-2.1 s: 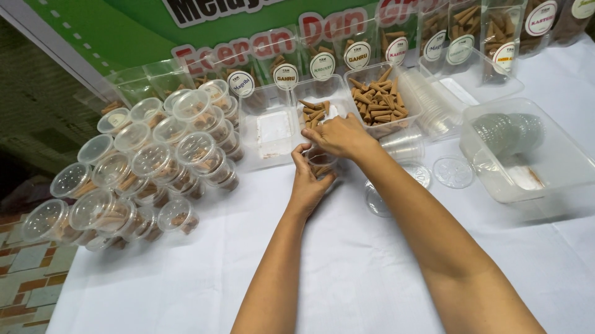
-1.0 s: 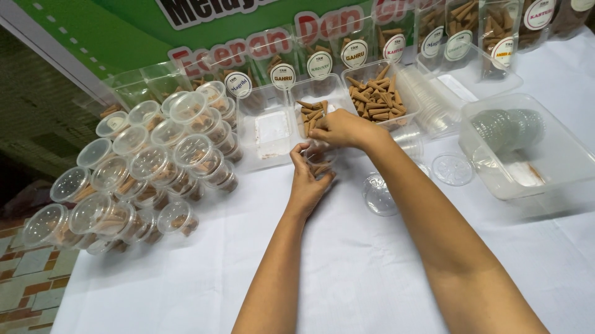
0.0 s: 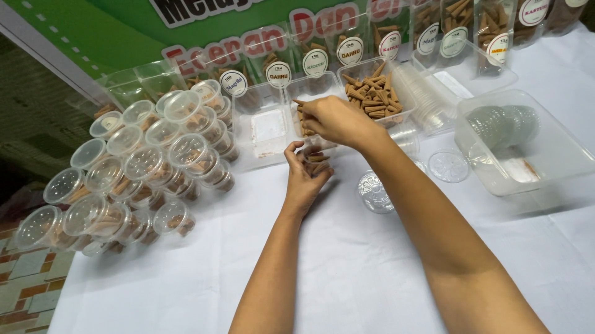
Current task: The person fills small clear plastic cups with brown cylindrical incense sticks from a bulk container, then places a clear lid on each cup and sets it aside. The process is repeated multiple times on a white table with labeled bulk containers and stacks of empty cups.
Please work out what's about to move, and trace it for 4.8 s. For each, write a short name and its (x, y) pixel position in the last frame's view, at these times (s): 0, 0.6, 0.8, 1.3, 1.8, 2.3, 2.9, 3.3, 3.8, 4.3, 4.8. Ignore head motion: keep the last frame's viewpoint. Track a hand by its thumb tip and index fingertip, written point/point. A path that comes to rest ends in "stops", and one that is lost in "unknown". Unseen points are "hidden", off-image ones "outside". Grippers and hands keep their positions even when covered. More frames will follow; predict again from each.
small clear plastic cup: (314, 160) (314, 161) (314, 161) (315, 160) (316, 159) (296, 179) (297, 189) (301, 190) (313, 195) (313, 200) (314, 194)
round clear plastic lid: (376, 192) (376, 192) (376, 192) (376, 192) (376, 192) (362, 186) (345, 177) (333, 171) (313, 191) (312, 199) (313, 196)
left hand: (334, 171)/(305, 144) (334, 173)/(305, 143) (334, 172)/(307, 144) (333, 172)/(308, 144) (337, 171)/(312, 142) (317, 186)/(282, 162) (316, 200)/(283, 176) (319, 199)/(287, 172) (334, 212)/(301, 172) (311, 190)/(314, 175) (334, 209)/(311, 171)
right hand: (308, 126)/(310, 125) (296, 126)/(322, 133) (294, 127)/(318, 135) (319, 128)/(315, 129) (329, 150)/(320, 146) (364, 199)/(346, 174) (354, 170)/(350, 167) (342, 152)/(346, 145) (318, 170)/(324, 160) (314, 175)/(316, 165) (322, 171)/(312, 168)

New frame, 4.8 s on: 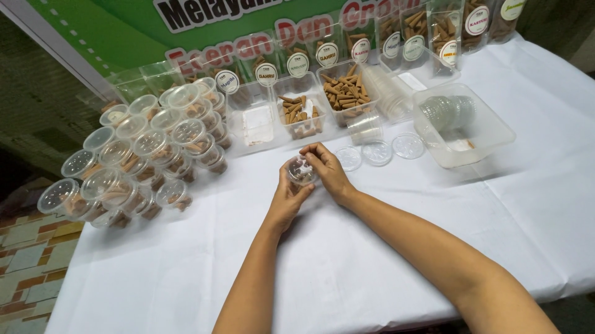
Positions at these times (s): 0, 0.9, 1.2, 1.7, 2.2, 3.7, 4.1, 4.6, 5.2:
left hand: (318, 185)/(298, 155) (279, 166)/(278, 160) (286, 165)/(290, 165) (275, 165)/(281, 159) (275, 168)/(278, 158) (289, 173)/(281, 163) (282, 170)/(282, 160) (287, 170)/(280, 159) (295, 175)/(285, 168)
right hand: (307, 154)/(299, 152) (298, 162)/(293, 159) (298, 164)/(292, 161) (300, 163)/(293, 157) (300, 162)/(293, 156) (300, 162)/(297, 156) (297, 164)/(293, 158) (298, 163)/(294, 158) (304, 159)/(304, 155)

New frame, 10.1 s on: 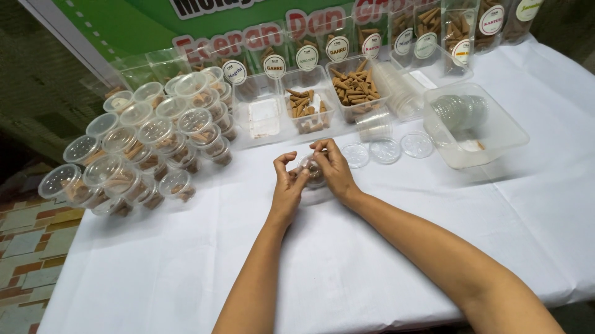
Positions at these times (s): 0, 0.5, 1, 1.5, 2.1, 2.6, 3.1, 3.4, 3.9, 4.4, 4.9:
small clear plastic cup: (312, 173) (314, 171) (314, 171) (302, 175) (301, 176) (293, 167) (242, 166) (178, 182) (169, 180) (178, 170) (178, 170)
round clear plastic lid: (311, 169) (313, 167) (313, 167) (301, 171) (300, 171) (292, 161) (240, 161) (173, 174) (164, 175) (173, 165) (173, 165)
left hand: (307, 170)/(296, 159) (306, 171)/(295, 159) (307, 171)/(297, 156) (285, 163)/(286, 157) (295, 164)/(299, 159) (284, 163)/(274, 157) (231, 170)/(229, 162) (164, 198)/(163, 185) (164, 200)/(155, 190) (215, 177)/(195, 173) (323, 156)/(314, 144)
right hand: (316, 153)/(316, 153) (318, 152)/(318, 151) (320, 151)/(318, 150) (307, 159)/(304, 156) (302, 164)/(302, 158) (297, 168)/(303, 144) (250, 176)/(259, 158) (198, 174)/(195, 170) (197, 172)/(182, 169) (253, 176)/(246, 173) (381, 112)/(388, 99)

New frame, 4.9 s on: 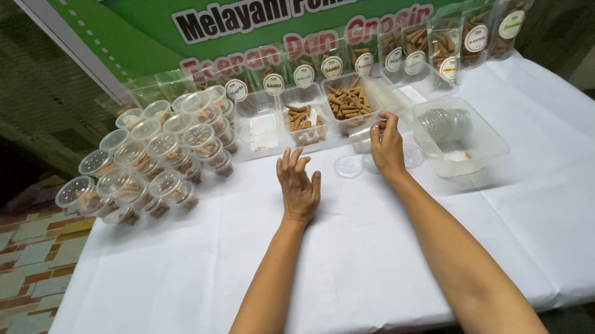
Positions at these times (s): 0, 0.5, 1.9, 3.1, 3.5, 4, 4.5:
short stack of clear cups: (365, 135) (339, 142) hidden (392, 137) stops
small clear plastic cup: hidden (334, 146) (316, 153) stops
left hand: (319, 171)/(310, 159) (344, 160)/(331, 133) (331, 156)/(303, 144) (330, 160)/(306, 143) (329, 159)/(304, 143) (334, 159)/(304, 143) (331, 163)/(309, 144)
right hand: (375, 128)/(381, 116) (338, 143)/(338, 125) (365, 112)/(365, 98) (326, 132)/(318, 125) (320, 128)/(315, 112) (316, 157)/(310, 157) (302, 118)/(318, 134)

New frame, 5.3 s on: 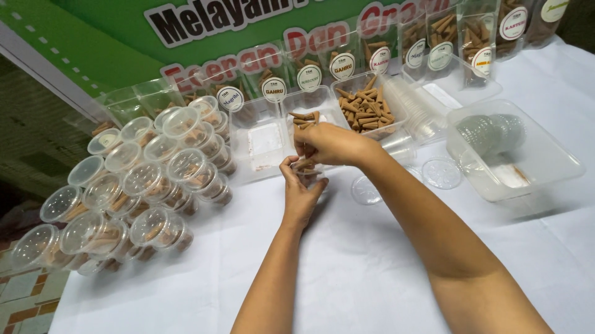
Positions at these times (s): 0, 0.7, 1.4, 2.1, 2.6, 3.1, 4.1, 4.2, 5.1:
small clear plastic cup: (309, 173) (310, 174) (309, 174) (309, 176) (309, 174) (308, 174) (308, 173) (309, 173) (297, 190)
left hand: (329, 181)/(300, 159) (327, 182)/(301, 160) (325, 184)/(300, 159) (326, 183)/(299, 160) (323, 182)/(298, 158) (321, 184)/(299, 158) (323, 183)/(298, 160) (324, 183)/(298, 159) (316, 200)/(281, 178)
right hand: (312, 164)/(299, 156) (312, 167)/(309, 175) (291, 138)/(316, 153) (301, 170)/(302, 161) (296, 144)/(301, 145) (290, 140)/(319, 158) (311, 150)/(309, 149) (309, 163)/(306, 162) (351, 165)/(352, 161)

